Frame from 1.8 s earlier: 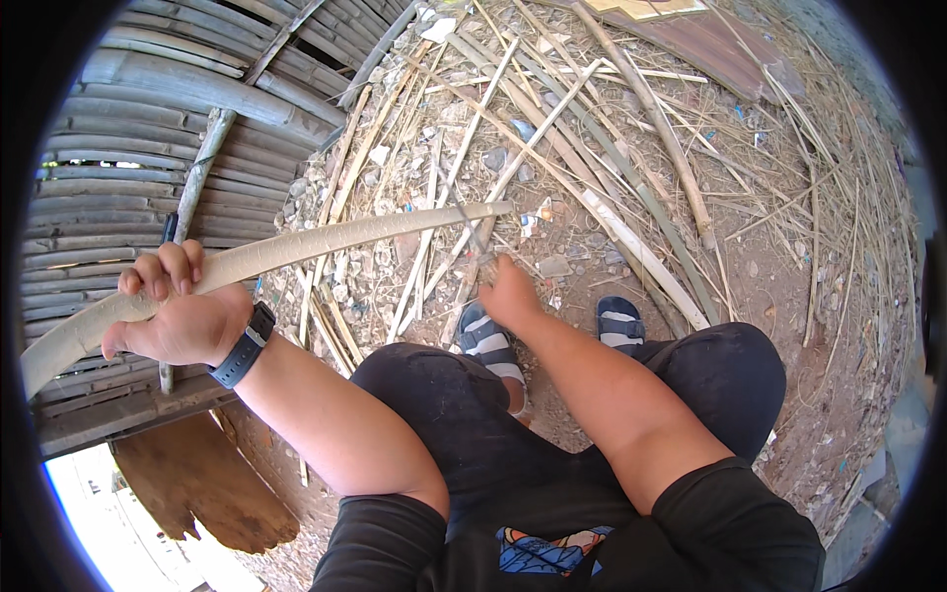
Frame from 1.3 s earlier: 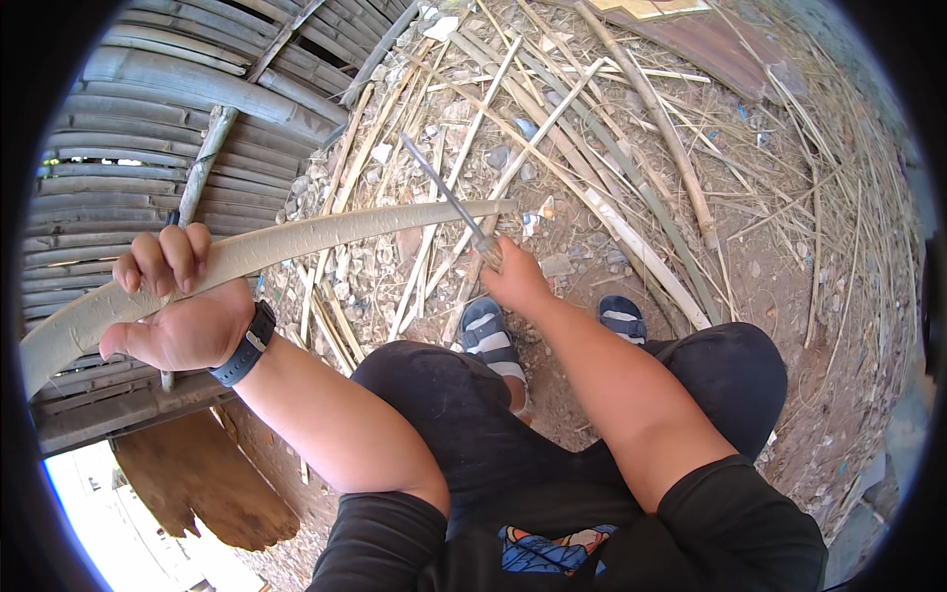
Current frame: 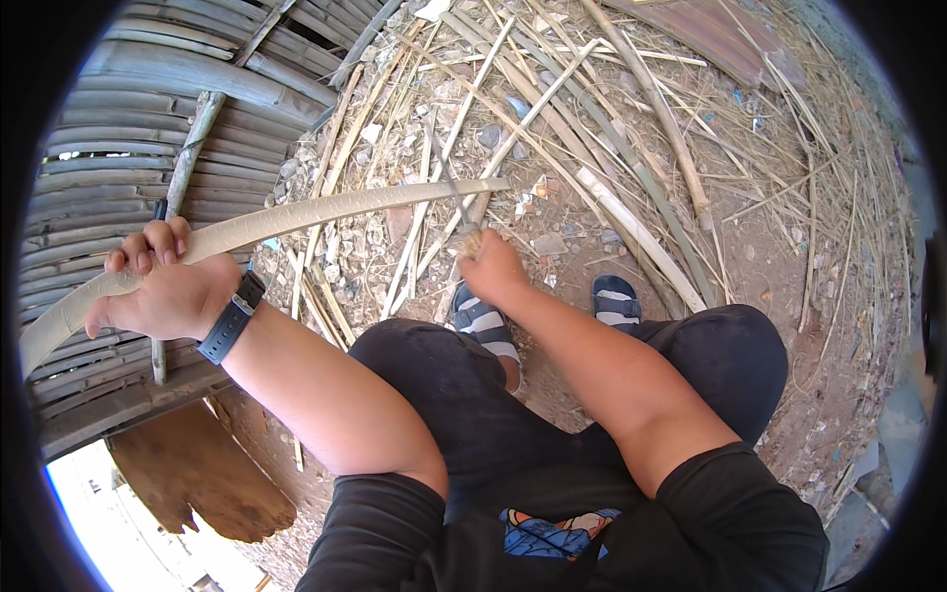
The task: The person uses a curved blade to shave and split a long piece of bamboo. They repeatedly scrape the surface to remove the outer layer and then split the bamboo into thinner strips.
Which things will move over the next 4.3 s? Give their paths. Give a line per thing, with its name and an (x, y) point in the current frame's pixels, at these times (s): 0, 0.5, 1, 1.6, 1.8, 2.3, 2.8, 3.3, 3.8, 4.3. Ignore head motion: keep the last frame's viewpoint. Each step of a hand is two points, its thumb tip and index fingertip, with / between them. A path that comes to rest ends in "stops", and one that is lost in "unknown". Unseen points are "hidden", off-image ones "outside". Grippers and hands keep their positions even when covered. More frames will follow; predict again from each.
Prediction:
long pale split bamboo slat: (284, 219) (279, 224) (287, 218) (284, 219) (282, 219) (283, 212) (285, 219) (284, 215) (283, 212) (295, 203)
curved machete with wooden handle: (453, 189) (474, 210) (487, 201) (490, 197) (409, 185) (486, 200) (476, 200) (469, 189) (488, 194) (500, 190)
right hand: (464, 259)/(481, 249) (484, 271)/(496, 256) (499, 264)/(516, 248) (505, 267)/(518, 250) (434, 261)/(449, 242) (486, 266)/(502, 251) (488, 269)/(501, 254) (485, 259)/(497, 246) (499, 262)/(513, 247) (512, 256)/(523, 247)

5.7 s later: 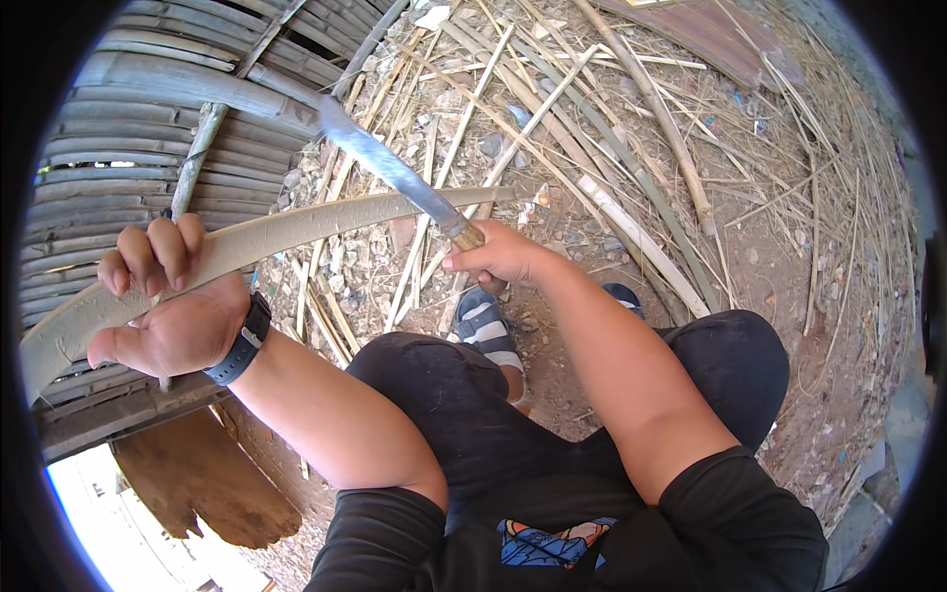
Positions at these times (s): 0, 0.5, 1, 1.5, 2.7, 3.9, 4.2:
long pale split bamboo slat: (289, 228) (295, 229) (290, 235) (286, 237) (295, 232) (268, 251) (190, 314)
curved machete with wooden handle: (404, 181) (402, 196) (377, 206) (377, 203) (408, 214) (489, 224) (496, 94)
left hand: (92, 380)/(127, 290) (96, 365)/(127, 277) (92, 363)/(127, 268) (93, 352)/(131, 268) (90, 366)/(124, 265) (93, 386)/(116, 295) (93, 403)/(113, 324)
right hand: (450, 267)/(452, 254) (461, 264)/(473, 246) (445, 277)/(456, 253) (423, 279)/(442, 257) (452, 282)/(467, 265) (495, 283)/(503, 272) (469, 181)/(492, 173)

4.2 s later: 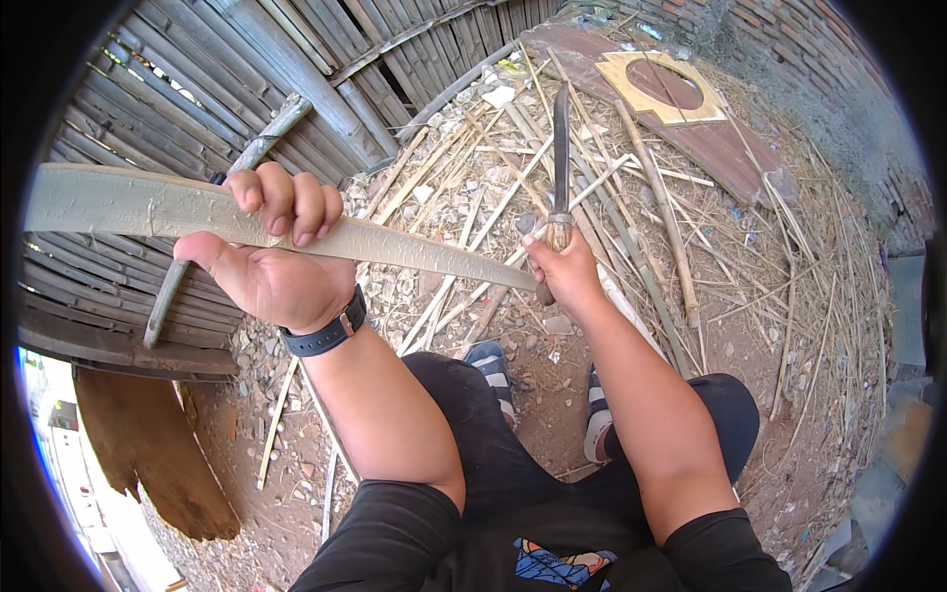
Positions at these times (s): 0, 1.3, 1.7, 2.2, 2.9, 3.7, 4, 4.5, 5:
long pale split bamboo slat: (349, 238) (548, 90) (756, 160) (727, 134) (516, 163) (503, 209) (514, 211) (507, 224) (498, 227)
curved machete with wooden handle: (561, 181) (655, 125) (796, 185) (816, 209) (519, 253) (610, 133) (523, 248) (562, 190) (590, 153)
left hand: (169, 265)/(253, 206) (452, 61)/(494, 32) (667, 272)/(654, 209) (634, 207)/(616, 172) (396, 377)/(368, 393) (386, 437)/(363, 450) (397, 439)/(380, 449) (393, 450)/(381, 456) (390, 447)/(374, 456)
right hand: (526, 242)/(540, 242) (605, 241)/(623, 215) (727, 190)/(738, 199) (763, 188)/(759, 203) (628, 285)/(645, 263) (668, 233)/(684, 222) (640, 266)/(657, 250) (653, 256)/(671, 238) (660, 247)/(675, 230)

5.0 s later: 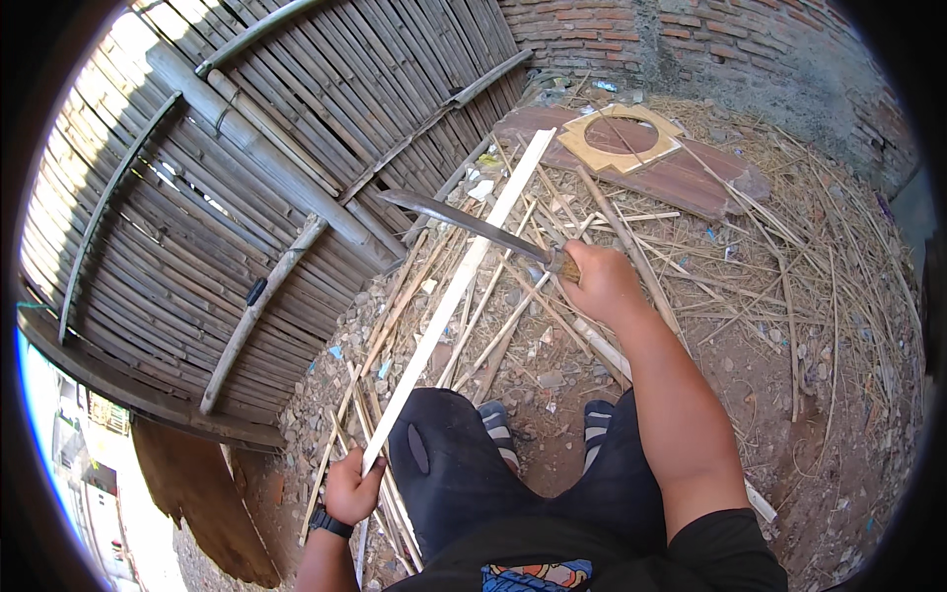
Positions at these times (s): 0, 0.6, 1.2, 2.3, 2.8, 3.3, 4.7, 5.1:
long pale split bamboo slat: (450, 299) (437, 296) (440, 316) (445, 327) (433, 312) (453, 322) (447, 328) (448, 345)
curved machete with wooden handle: (485, 231) (472, 248) (476, 283) (590, 153) (452, 318) (430, 341) (458, 274) (525, 222)
left hand: (382, 462)/(372, 471) (357, 469)/(346, 473) (338, 468)/(329, 468) (355, 465)/(332, 465) (381, 485)/(365, 494) (402, 491)/(378, 500) (393, 507)/(366, 512) (388, 509)/(359, 513)
right hand: (564, 284)/(571, 266) (560, 290)/(567, 271) (574, 297)/(576, 274) (605, 241)/(616, 231) (544, 323)/(550, 307) (531, 326)/(531, 312) (545, 297)/(549, 282) (585, 274)/(592, 259)

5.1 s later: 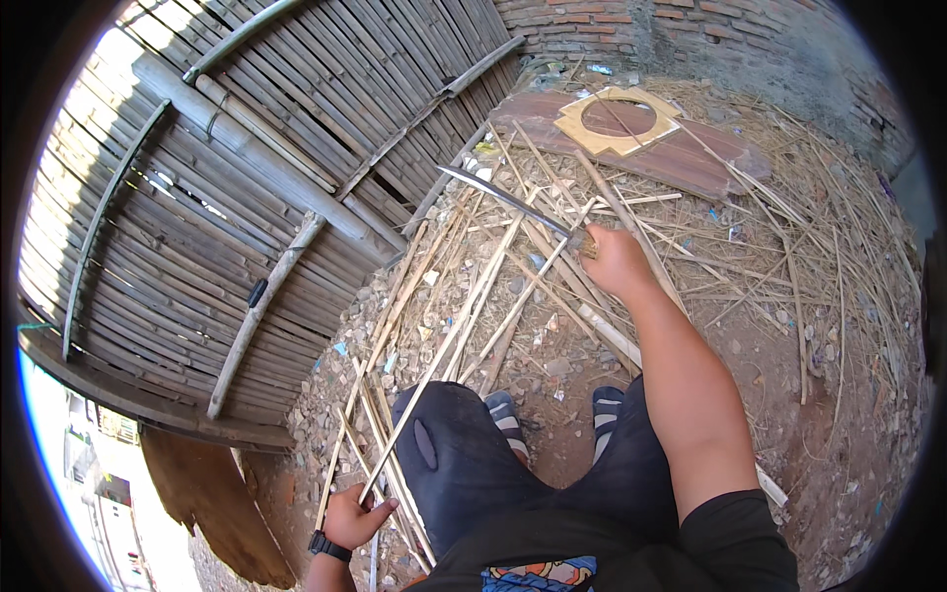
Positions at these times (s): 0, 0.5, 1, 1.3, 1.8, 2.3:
curved machete with wooden handle: (522, 209) (516, 194) (500, 214) (518, 190) (520, 191) (543, 176)
left hand: (397, 506)/(368, 511) (389, 505)/(365, 513) (387, 500)/(361, 509) stops
right hand: (586, 260)/(593, 243) (594, 245)/(599, 232) (591, 251)/(597, 233) (600, 244)/(607, 225) (605, 244)/(614, 225) (615, 234)/(623, 216)

